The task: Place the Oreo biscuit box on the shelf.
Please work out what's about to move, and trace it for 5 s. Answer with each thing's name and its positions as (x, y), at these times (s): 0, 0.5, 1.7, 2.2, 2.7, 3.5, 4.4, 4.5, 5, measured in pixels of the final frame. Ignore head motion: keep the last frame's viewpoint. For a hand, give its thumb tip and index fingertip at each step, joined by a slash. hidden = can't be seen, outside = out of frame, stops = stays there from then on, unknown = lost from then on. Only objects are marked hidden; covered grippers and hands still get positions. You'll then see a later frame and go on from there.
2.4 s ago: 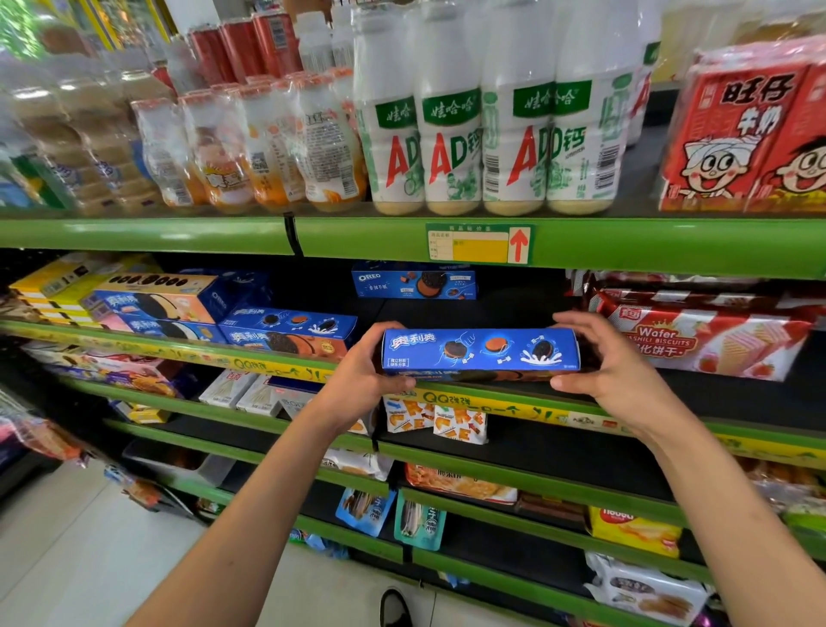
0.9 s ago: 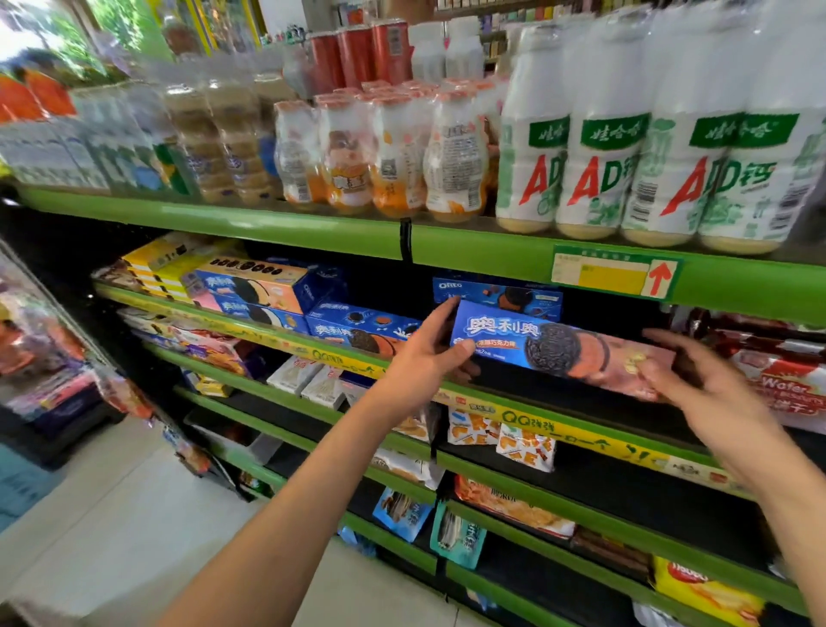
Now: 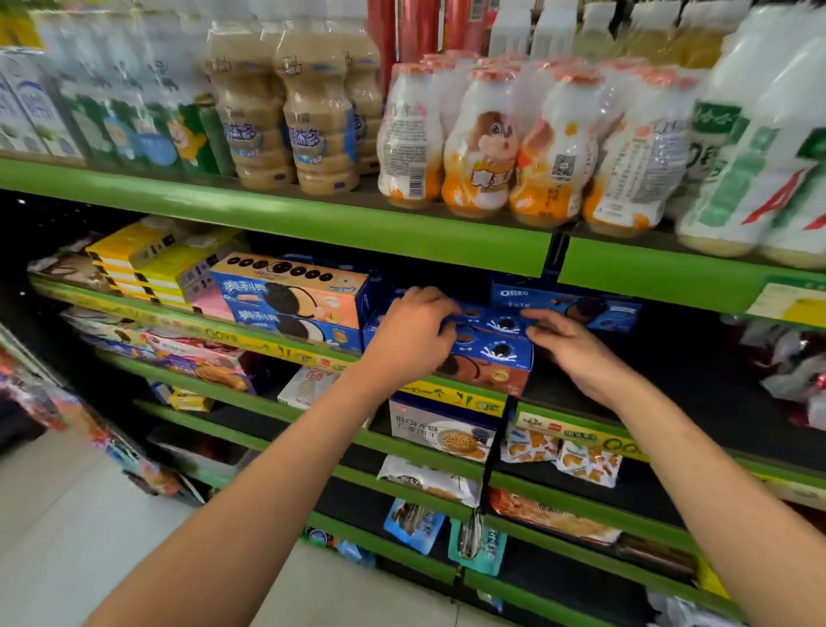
blue and brown Oreo box: (568, 309) (541, 299) (650, 397) (683, 405) (674, 391) (706, 398) (735, 432) (743, 445) (710, 409)
blue and brown Oreo box: hidden hidden (641, 353) (686, 352) stops
left hand: (448, 321)/(455, 311) (476, 308)/(467, 305) (474, 309)/(471, 299) (599, 408)/(591, 366) (589, 370)/(570, 357) (620, 419)/(618, 352) (729, 432)/(710, 411) (692, 398)/(661, 379) (648, 420)/(612, 352)
right hand: (524, 331)/(514, 317) (569, 312)/(572, 299) (677, 432)/(664, 348) (763, 446)/(785, 398) (768, 399)/(743, 384) (764, 453)/(797, 384) (772, 502)/(754, 380) (780, 502)/(763, 393) (796, 399)/(755, 380)

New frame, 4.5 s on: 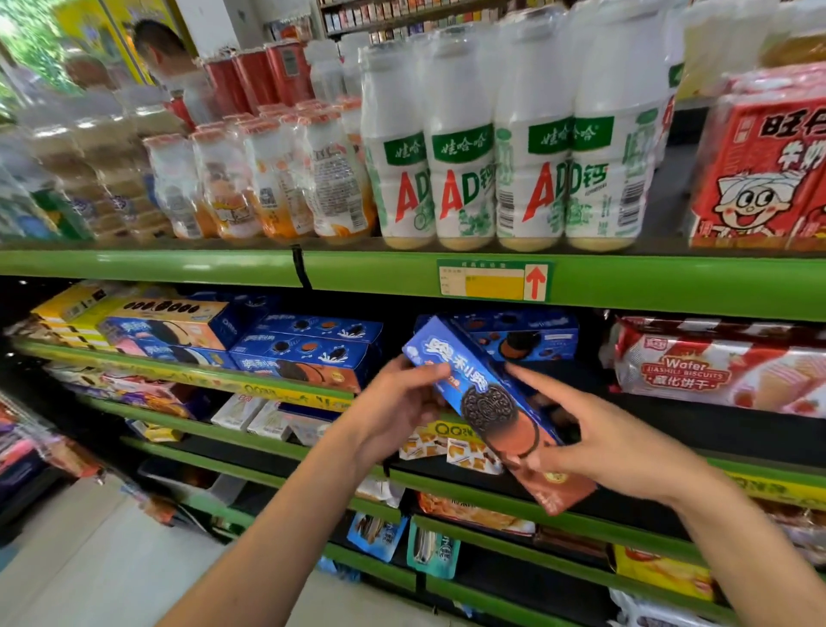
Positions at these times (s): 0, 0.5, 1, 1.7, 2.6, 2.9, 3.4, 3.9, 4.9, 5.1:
blue and brown Oreo box: (497, 414) (487, 385) (487, 388) (488, 387) (483, 389) (470, 381) (349, 306) (320, 310) stops
blue and brown Oreo box: (510, 335) (510, 335) (510, 335) (510, 335) (510, 335) (510, 335) (510, 335) (510, 335) (493, 380) (502, 380)
left hand: (456, 376)/(452, 362) (431, 401)/(417, 343) (425, 408)/(413, 355) (415, 426)/(414, 374) (413, 427)/(412, 375) (397, 405)/(396, 359) (287, 362)/(296, 341) (289, 369)/(299, 361) (439, 394)/(433, 330) (440, 394)/(436, 339)
right hand: (526, 463)/(505, 364) (547, 366)/(545, 353) (556, 429)/(555, 343) (564, 423)/(560, 344) (556, 424)/(553, 362) (542, 423)/(544, 353) (393, 317)/(413, 312) (380, 317)/(386, 307) (512, 372)/(527, 315) (554, 403)/(555, 337)

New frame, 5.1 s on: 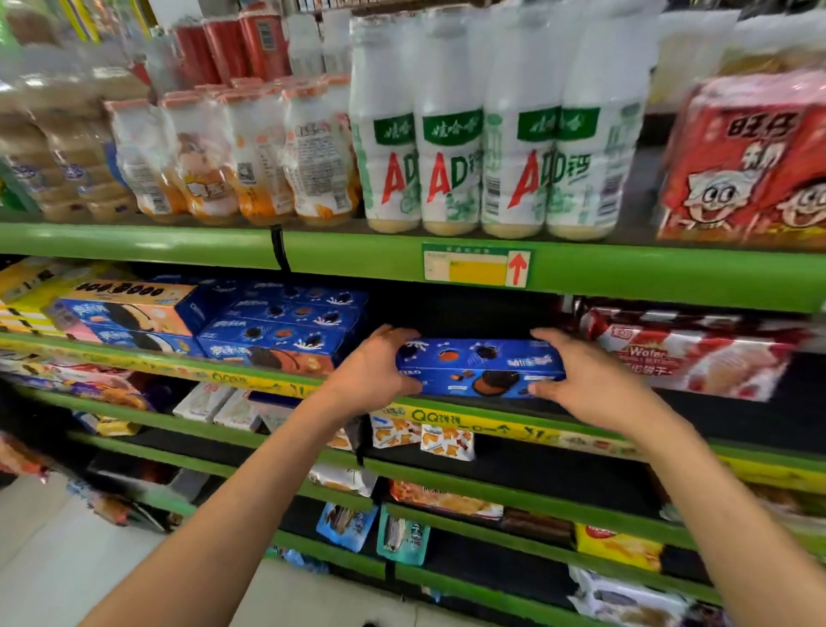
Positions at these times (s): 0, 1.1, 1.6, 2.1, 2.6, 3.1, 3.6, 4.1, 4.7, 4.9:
blue and brown Oreo box: (479, 367) (471, 359) (497, 373) (466, 368) (465, 369) (462, 358) (465, 358) (466, 360) (436, 309) (410, 280)
left hand: (418, 382)/(414, 328) (477, 400)/(459, 362) (426, 387)/(414, 330) (404, 392)/(390, 346) (403, 394)/(392, 347) (380, 356)/(379, 343) (373, 363)/(381, 345) (373, 363)/(382, 345) (310, 358)/(326, 350) (285, 375)/(305, 369)
right hand: (527, 389)/(529, 326) (457, 387)/(463, 329) (550, 361)/(529, 347) (524, 410)/(524, 352) (532, 406)/(535, 352) (536, 356)/(538, 345) (539, 362)/(539, 343) (542, 350)/(542, 344) (490, 328)/(499, 311) (441, 290)/(465, 271)

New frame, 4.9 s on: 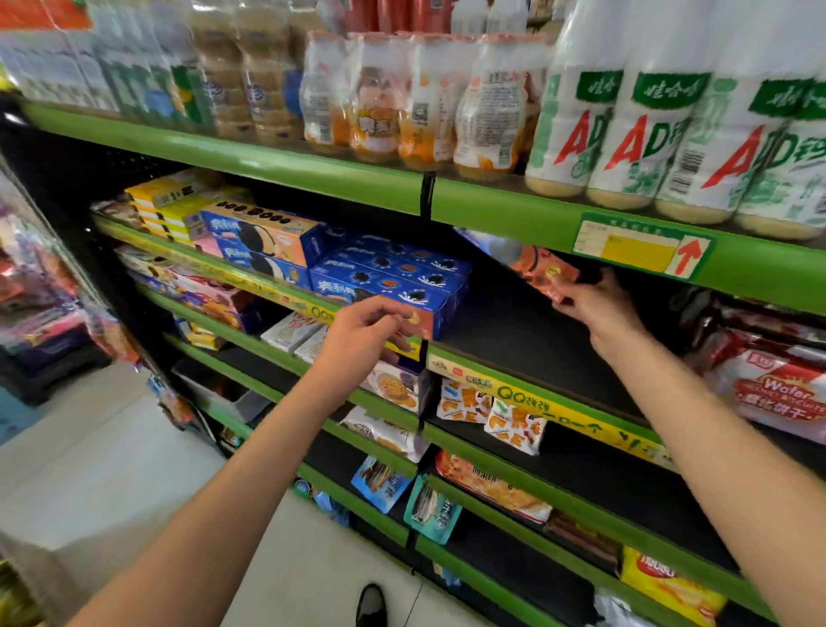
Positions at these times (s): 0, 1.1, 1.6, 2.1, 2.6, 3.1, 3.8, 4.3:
blue and brown Oreo box: (519, 260) (435, 245) (433, 244) (431, 244) (416, 248) stops
left hand: (393, 319)/(413, 318) (379, 286)/(392, 278) (411, 275)/(420, 260) (414, 274)/(421, 260) (387, 311)/(386, 296) outside outside outside
right hand: (550, 276)/(577, 263) (480, 252)/(473, 248) (476, 253)/(473, 253) (473, 256)/(471, 253) (423, 303)/(422, 278) outside outside outside

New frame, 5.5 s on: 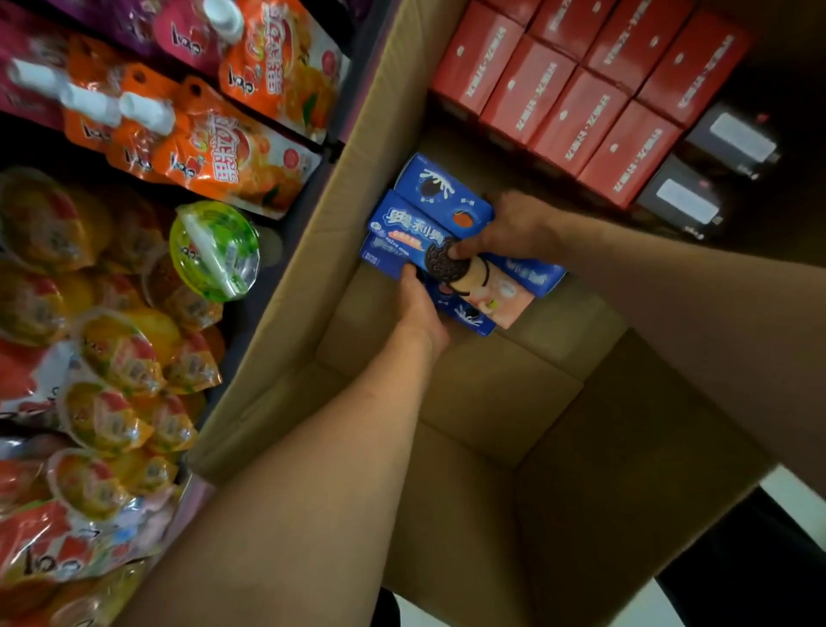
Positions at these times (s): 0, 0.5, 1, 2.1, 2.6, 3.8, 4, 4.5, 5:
blue and pink strawberry Oreo box: (419, 281) (414, 279) (371, 384) hidden hidden hidden hidden hidden hidden
bunch of blue and peach Oreo boxes: (467, 246) (471, 243) (540, 357) hidden hidden hidden hidden hidden hidden
left hand: (419, 258)/(447, 261) (426, 256)/(464, 261) (440, 398)/(441, 351) unknown
right hand: (447, 253)/(474, 215) (460, 260)/(485, 212) (538, 411)/(536, 323) unknown

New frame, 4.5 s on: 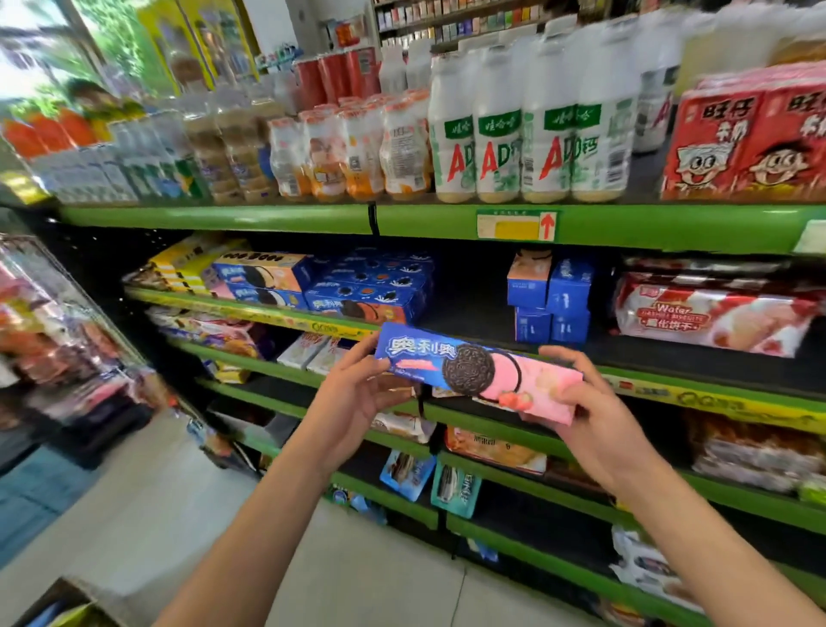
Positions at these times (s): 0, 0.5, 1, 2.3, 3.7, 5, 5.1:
blue and pink strawberry Oreo box: (478, 374) (446, 366) (376, 323) (370, 283) (346, 291) (351, 278) (342, 275)
left hand: (393, 362)/(398, 335) (363, 370)/(364, 342) (318, 328)/(315, 301) (320, 283)/(317, 259) (308, 304)/(288, 270) (275, 277)/(282, 267) (283, 276)/(294, 267)
right hand: (548, 402)/(535, 356) (529, 366)/(509, 332) (437, 320)/(423, 297) (422, 283)/(419, 267) (393, 320)/(391, 282) (378, 287)/(400, 257) (374, 284)/(402, 256)

